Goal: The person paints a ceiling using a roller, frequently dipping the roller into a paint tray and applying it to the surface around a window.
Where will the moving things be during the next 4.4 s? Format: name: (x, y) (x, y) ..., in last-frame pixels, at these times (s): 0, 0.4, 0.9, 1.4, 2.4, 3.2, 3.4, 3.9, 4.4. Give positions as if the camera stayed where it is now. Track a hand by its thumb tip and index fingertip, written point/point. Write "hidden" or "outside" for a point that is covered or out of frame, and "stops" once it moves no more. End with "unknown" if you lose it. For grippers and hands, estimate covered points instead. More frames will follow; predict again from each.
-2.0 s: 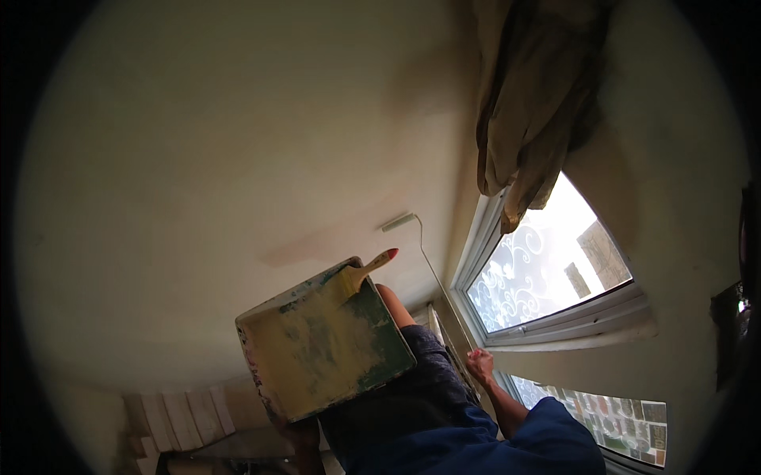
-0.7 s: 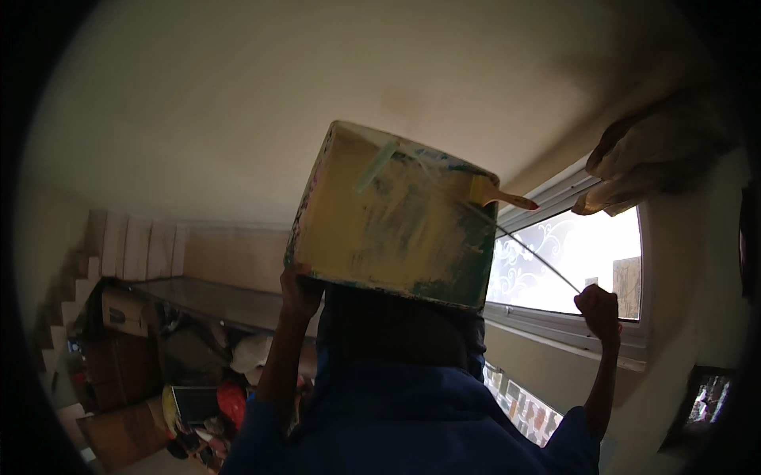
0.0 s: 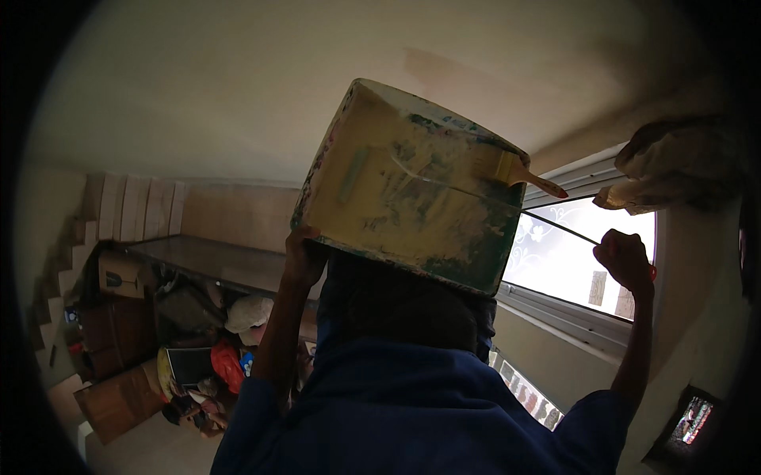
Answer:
long paint roller with red handle: (505, 205) (522, 214) (523, 218) (536, 219) (536, 215) outside outside outside hidden
green paint tray with brush: (410, 190) (408, 190) (407, 190) (407, 189) (411, 183) (413, 194) (424, 203) (424, 203) (416, 181)
left hand: (313, 229)/(331, 210) (311, 230)/(329, 209) (309, 231)/(327, 211) (308, 229)/(326, 207) (314, 228)/(330, 211) (310, 221)/(288, 207) (350, 262)/(319, 196) (368, 228)/(346, 190) (183, 118)/(175, 115)
right hand: (600, 248)/(610, 252) (624, 267)/(630, 268) (628, 280)/(635, 277) (645, 291)/(655, 286) (621, 298)/(631, 290) (505, 250)/(515, 232) (395, 246)/(418, 209) (318, 225)/(342, 176) (511, 236)/(517, 235)

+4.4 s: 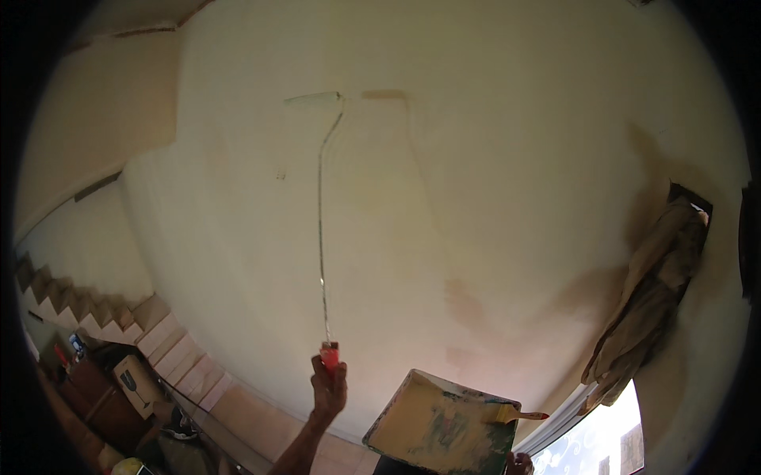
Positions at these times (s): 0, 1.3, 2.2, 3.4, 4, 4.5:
long paint roller with red handle: (321, 237) (279, 47) (256, 111) (259, 59) (288, 63) (316, 152)
green paint tray with brush: (445, 426) (445, 418) (422, 424) (444, 419) stops
left hand: (341, 364)/(330, 358) (277, 99)/(273, 111) (246, 188)/(245, 193) (234, 110)/(233, 115) (275, 129)/(272, 143) (314, 250)/(312, 250)
right hand: (511, 451)/(517, 450) (498, 457)/(495, 460) (477, 459)/(477, 463) (497, 453)/(499, 460) stops

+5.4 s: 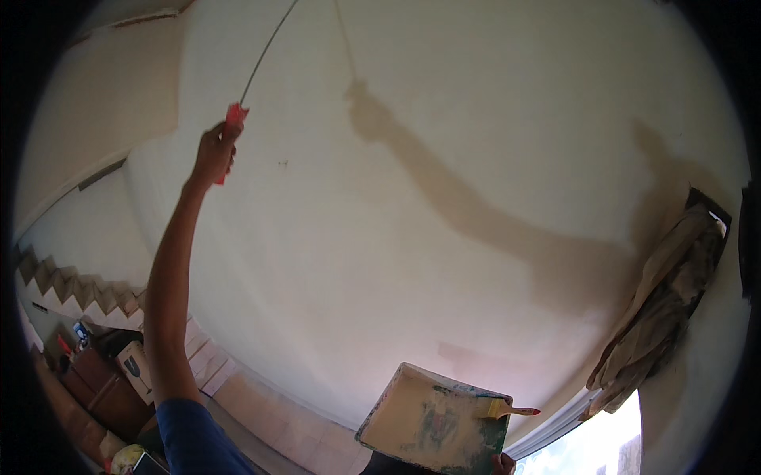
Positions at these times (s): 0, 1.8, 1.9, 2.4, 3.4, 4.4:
long paint roller with red handle: (259, 59) (296, 176) (313, 199) (296, 174) (282, 127) (294, 74)
left hand: (240, 133)/(241, 139) (291, 277)/(290, 270) (314, 306)/(311, 297) (296, 273)/(289, 264) (271, 211)/(261, 220) (291, 141)/(280, 167)

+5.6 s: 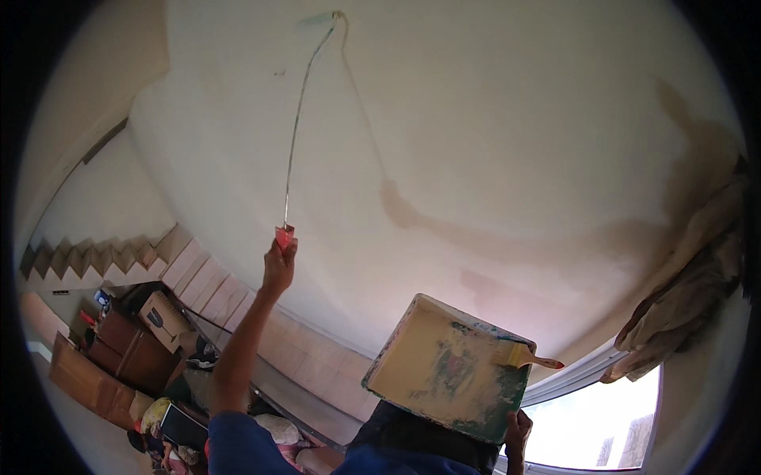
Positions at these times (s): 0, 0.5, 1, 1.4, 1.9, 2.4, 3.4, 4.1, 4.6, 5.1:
long paint roller with red handle: (294, 137) (272, 137) (271, 113) (316, 211) (309, 138) (325, 146) (358, 163) (325, 195) (337, 173) (328, 212)
left hand: (294, 243)/(289, 237) (257, 239)/(251, 227) (262, 218)/(256, 212) (314, 313)/(305, 302) (301, 248)/(295, 235) (318, 268)/(311, 254) (364, 295)/(348, 280) (326, 308)/(315, 298) (347, 290)/(337, 276) (314, 320)/(306, 308)

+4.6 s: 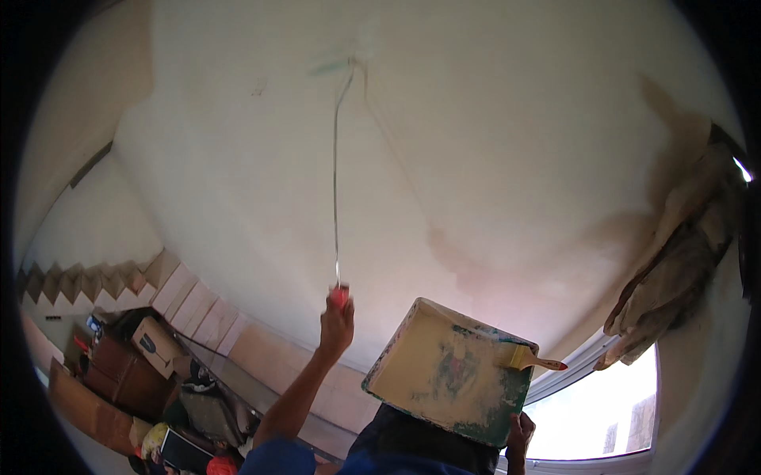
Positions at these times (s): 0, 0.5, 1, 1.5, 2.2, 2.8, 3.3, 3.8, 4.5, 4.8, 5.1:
long paint roller with red handle: (335, 190) (327, 228) (351, 208) (367, 211) (361, 183) (354, 145) (333, 183) (351, 215) (531, 385) (639, 342) (602, 368)
left hand: (351, 301)/(340, 288) (319, 332)/(310, 322) (330, 320)/(320, 307) (369, 331)/(356, 326) (374, 304)/(359, 299) (370, 272)/(357, 269) (343, 301)/(332, 290) (364, 332)/(355, 324) (489, 420)/(493, 403) (509, 429)/(525, 415) (392, 424)/(398, 381)
right hand: (513, 414)/(508, 417) (512, 417)/(508, 421) (512, 415)/(510, 422) (512, 416)/(508, 421) (513, 420)/(507, 424) (514, 418)/(509, 422) (513, 421)/(508, 427) (514, 413)/(510, 419) (486, 401)/(497, 391) (548, 421)/(561, 414) (547, 447)/(556, 446)

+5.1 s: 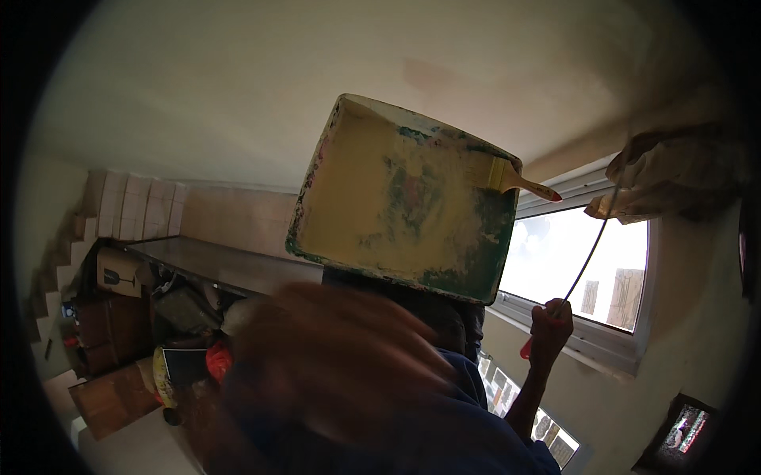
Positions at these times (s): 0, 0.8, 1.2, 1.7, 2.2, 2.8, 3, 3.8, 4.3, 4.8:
long paint roller with red handle: (604, 226) (513, 223) (496, 205) (502, 209) (502, 216) (522, 207) (556, 192) (508, 181) (511, 179) (495, 201)
green paint tray with brush: (407, 199) (396, 182) (394, 177) (394, 176) (397, 179) (409, 178) (407, 182) (389, 185) (371, 190) (352, 193)
left hand: (313, 398)/(271, 352) (304, 190)/(322, 171) (303, 182)/(322, 165) (304, 187)/(319, 168) (301, 187)/(318, 169) (286, 196)/(306, 175) (279, 209)/(296, 184) (296, 259)/(269, 242) (289, 272)/(264, 253) (276, 272)/(252, 255)
right hand: (536, 309)/(546, 311) (587, 332)/(593, 319) (580, 288)/(587, 274) (603, 287)/(607, 276) (585, 301)/(591, 287) (550, 325)/(562, 325) (532, 308)/(542, 314) (482, 244)/(487, 251) (483, 241)/(488, 248) (475, 266)/(479, 273)

